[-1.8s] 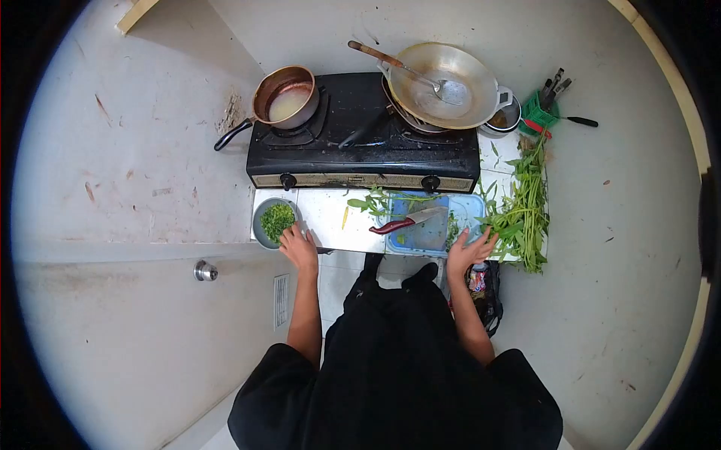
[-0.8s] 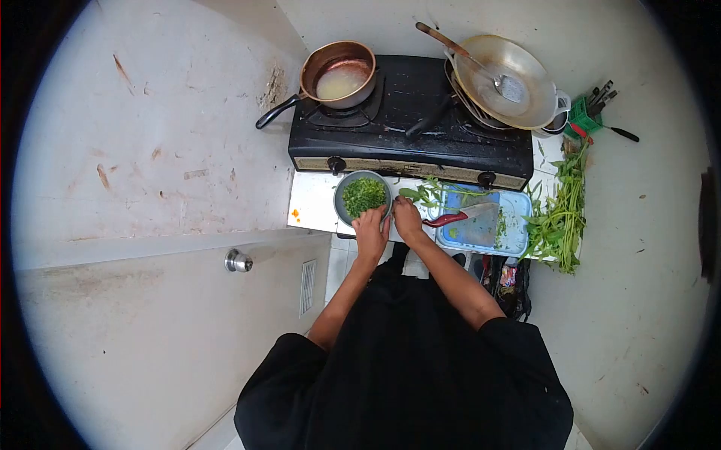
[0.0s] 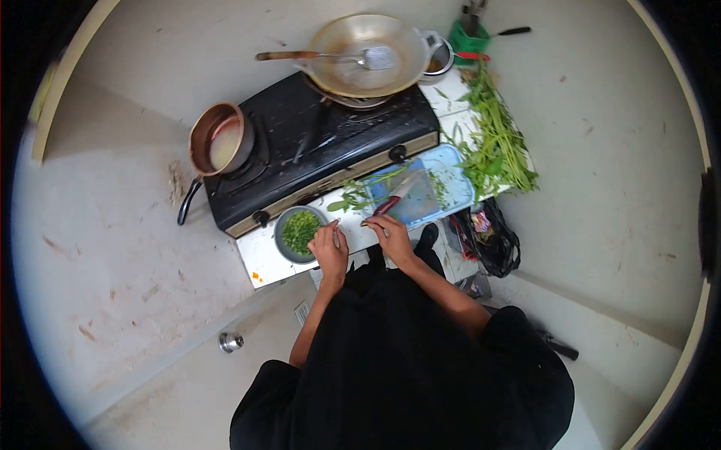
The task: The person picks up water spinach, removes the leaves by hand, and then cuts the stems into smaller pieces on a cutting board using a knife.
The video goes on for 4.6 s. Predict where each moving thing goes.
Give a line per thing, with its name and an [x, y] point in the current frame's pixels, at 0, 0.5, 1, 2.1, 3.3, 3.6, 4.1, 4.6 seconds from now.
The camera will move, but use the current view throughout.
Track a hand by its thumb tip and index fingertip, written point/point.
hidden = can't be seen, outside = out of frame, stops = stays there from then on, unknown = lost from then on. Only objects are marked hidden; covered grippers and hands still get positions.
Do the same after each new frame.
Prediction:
left hand: [338, 229]/[336, 220] [420, 207]/[423, 201] [400, 206]/[390, 194] [401, 202]/[398, 193] [495, 135]/[496, 146] [504, 155]/[502, 156] [502, 154]/[494, 150] [495, 148]/[487, 145]
right hand: [373, 223]/[371, 217] [505, 229]/[505, 222] [505, 217]/[507, 213] [492, 158]/[496, 148] [504, 162]/[503, 156] [526, 166]/[528, 159] [495, 136]/[514, 132] [517, 133]/[519, 132]

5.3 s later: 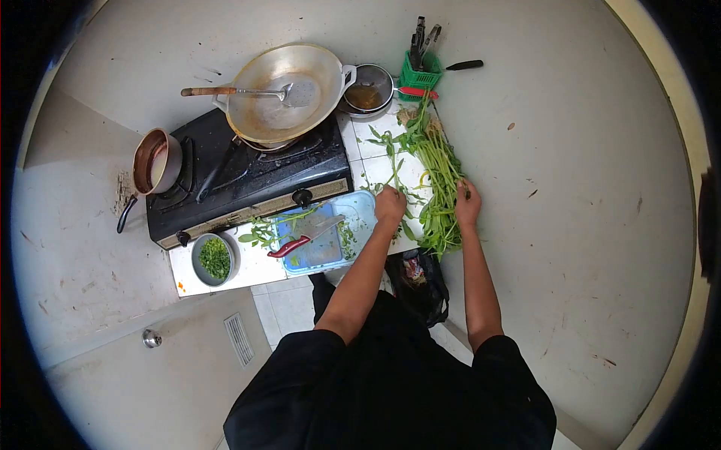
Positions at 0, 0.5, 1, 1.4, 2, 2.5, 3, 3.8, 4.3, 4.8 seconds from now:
small handful of water spinach stalks: hidden hidden hidden [413, 129] [413, 128] [377, 162] [379, 183] [380, 189] [387, 192] [384, 202]
left hand: [401, 191]/[394, 191] [417, 171]/[418, 181] [440, 176]/[438, 180] [420, 136]/[411, 130] [415, 113]/[422, 120] [384, 149]/[386, 158] [380, 179]/[383, 188] [380, 183]/[384, 190] [389, 191]/[392, 185] [378, 197]/[385, 197]
right hand: [458, 181]/[461, 176] [436, 199]/[436, 194] [450, 187]/[457, 181] [441, 194]/[455, 184] [439, 196]/[453, 186] [422, 182]/[424, 172] [396, 191]/[398, 185] [453, 146]/[448, 138] [414, 187]/[411, 181] [394, 204]/[390, 203]

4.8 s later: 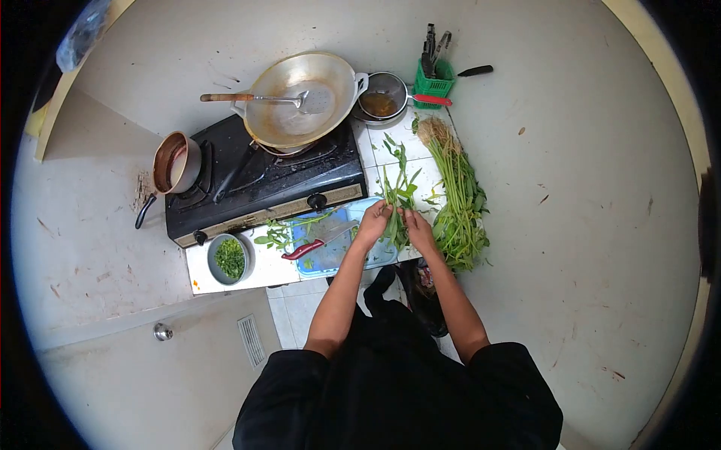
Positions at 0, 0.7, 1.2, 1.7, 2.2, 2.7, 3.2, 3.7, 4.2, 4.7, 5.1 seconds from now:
red-handled knife: [321, 242] [321, 242] [321, 242] [317, 250] [322, 244] [327, 232] [337, 236] [372, 258] [369, 274] [346, 270] [341, 269]
small handful of water spinach stalks: [397, 208] [320, 232] [305, 231] [306, 233] [296, 233] stops
left hand: [390, 203]/[398, 203] [323, 239]/[328, 226] [310, 229]/[308, 217] [308, 224]/[306, 219] [280, 226]/[278, 219] [270, 233]/[270, 227] [271, 237]/[272, 233] [307, 236]/[308, 234] [328, 245]/[326, 233] [332, 245]/[332, 243] [332, 246]/[333, 243]
right hand: [407, 210]/[404, 209] [383, 227]/[382, 220] [338, 222]/[339, 216] [310, 258]/[316, 273] [308, 247]/[310, 257] [308, 228]/[309, 239] [325, 229]/[324, 240] [357, 256]/[358, 270] [358, 278]/[366, 284] [339, 280]/[346, 273] [338, 283]/[343, 275]

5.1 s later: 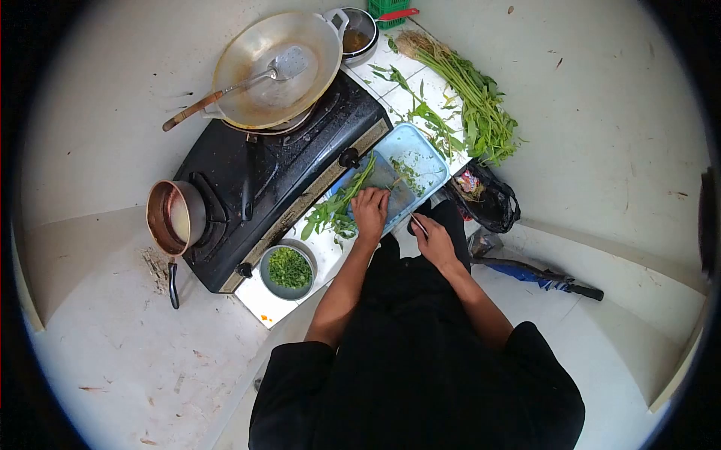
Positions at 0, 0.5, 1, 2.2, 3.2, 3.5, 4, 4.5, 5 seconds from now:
red-handled knife: [407, 210] [405, 207] [418, 204] [383, 192] [354, 208] [336, 224] [329, 240] [341, 224] [369, 196]
single leafy water spinach stalk: hidden hidden hidden hidden hidden [355, 195] [350, 207] [364, 159] [420, 150]
left hand: [387, 193]/[387, 190] [387, 193]/[387, 189] [373, 174]/[373, 168] [378, 203]/[381, 199] [346, 222]/[353, 215] [330, 240]/[341, 239] [325, 254]/[333, 246] [336, 241]/[341, 236] [371, 208]/[359, 209]
right hand: [417, 224]/[416, 215] [412, 220]/[412, 211] [419, 216]/[419, 206] [489, 184]/[489, 179] [407, 191]/[403, 181] [375, 192]/[368, 182] [377, 198]/[373, 194] [399, 176]/[391, 173] [434, 163]/[426, 161]

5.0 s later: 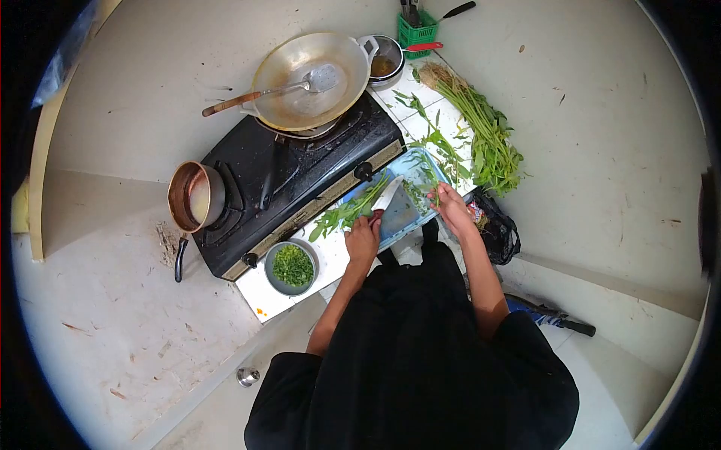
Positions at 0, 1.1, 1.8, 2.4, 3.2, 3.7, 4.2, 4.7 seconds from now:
single leafy water spinach stalk: [428, 171] [386, 166] [385, 176] [387, 176] [409, 170] [420, 171] [427, 170] [424, 175]
small pile of green trimmings: [413, 196] [417, 193] [419, 204] [425, 201] [482, 202] hidden hidden hidden
left hand: [377, 220]/[366, 219] [392, 186]/[392, 185] [390, 195]/[389, 194] [393, 196]/[392, 196] [413, 190]/[412, 192] [422, 190]/[422, 192] [434, 185]/[433, 185] [430, 185]/[429, 184]
right hand: [439, 184]/[432, 182] [425, 181]/[417, 170] [428, 207]/[413, 199] [430, 197]/[420, 191] [485, 198]/[485, 192] [497, 211]/[498, 206] [454, 191]/[452, 186] [431, 196]/[431, 192]

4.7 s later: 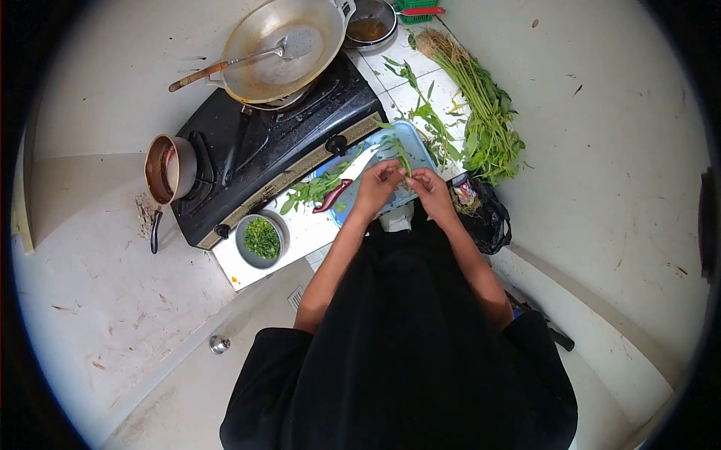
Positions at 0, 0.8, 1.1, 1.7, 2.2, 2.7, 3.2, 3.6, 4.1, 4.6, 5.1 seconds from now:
single leafy water spinach stalk: [401, 155] [411, 158] [413, 154] [412, 151] [415, 146] [418, 150] [418, 148] [417, 152] [416, 156] [415, 156] [411, 159]
left hand: [405, 168]/[406, 166] [404, 182]/[403, 177] [391, 164]/[391, 162] [416, 157]/[414, 160] [403, 148]/[400, 151] [415, 163]/[414, 167] [396, 146]/[392, 144] [412, 155]/[411, 151] [399, 140]/[398, 133] [416, 155]/[411, 154] [410, 151]/[408, 152]
right hand: [407, 179]/[408, 175] [415, 176]/[414, 173] [419, 175]/[418, 172] [420, 171]/[419, 164] [424, 171]/[422, 165] [424, 167]/[421, 164] [427, 171]/[423, 167] [427, 173]/[422, 169] [422, 179]/[421, 173] [420, 185]/[423, 175] [421, 171]/[416, 171]

